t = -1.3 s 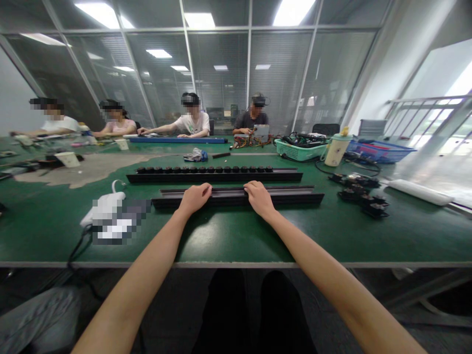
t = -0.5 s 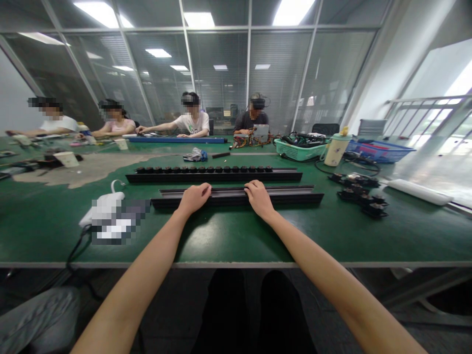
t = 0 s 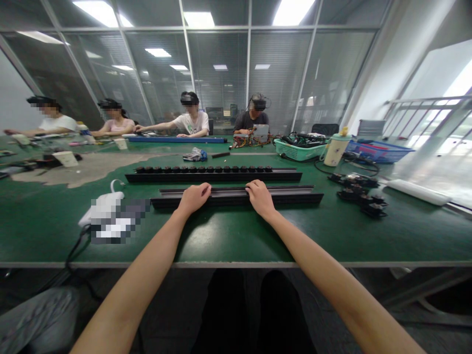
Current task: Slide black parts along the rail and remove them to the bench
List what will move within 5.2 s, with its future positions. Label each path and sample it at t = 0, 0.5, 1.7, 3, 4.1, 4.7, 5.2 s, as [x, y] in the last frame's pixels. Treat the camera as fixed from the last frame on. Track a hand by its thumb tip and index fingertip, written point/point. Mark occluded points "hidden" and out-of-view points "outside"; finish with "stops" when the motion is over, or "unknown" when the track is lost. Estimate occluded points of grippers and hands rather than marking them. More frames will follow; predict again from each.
small black plastic part: [249, 189] [251, 189] [252, 188] [255, 188] [257, 188] stops
right hand: [248, 188]/[244, 188] [249, 188]/[244, 189] [252, 187]/[247, 189] [254, 188]/[253, 188] [257, 187]/[255, 188] stops

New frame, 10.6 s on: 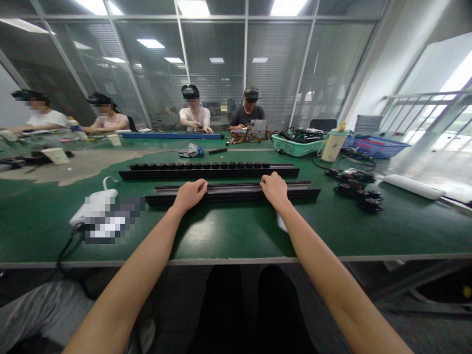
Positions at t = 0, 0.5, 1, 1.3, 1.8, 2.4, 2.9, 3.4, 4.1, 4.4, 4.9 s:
small black plastic part: [264, 183] [265, 183] [266, 183] [267, 183] [268, 183] [270, 183] [273, 183] [275, 183] [279, 182] stops
right hand: [262, 183]/[263, 183] [263, 183]/[264, 183] [265, 182]/[265, 183] [267, 182]/[267, 183] [269, 182]/[268, 182] [272, 182]/[271, 182] [275, 181]/[274, 181] [278, 181]/[277, 180] [283, 183]/[286, 177] [283, 182]/[285, 177] [280, 183]/[286, 176]

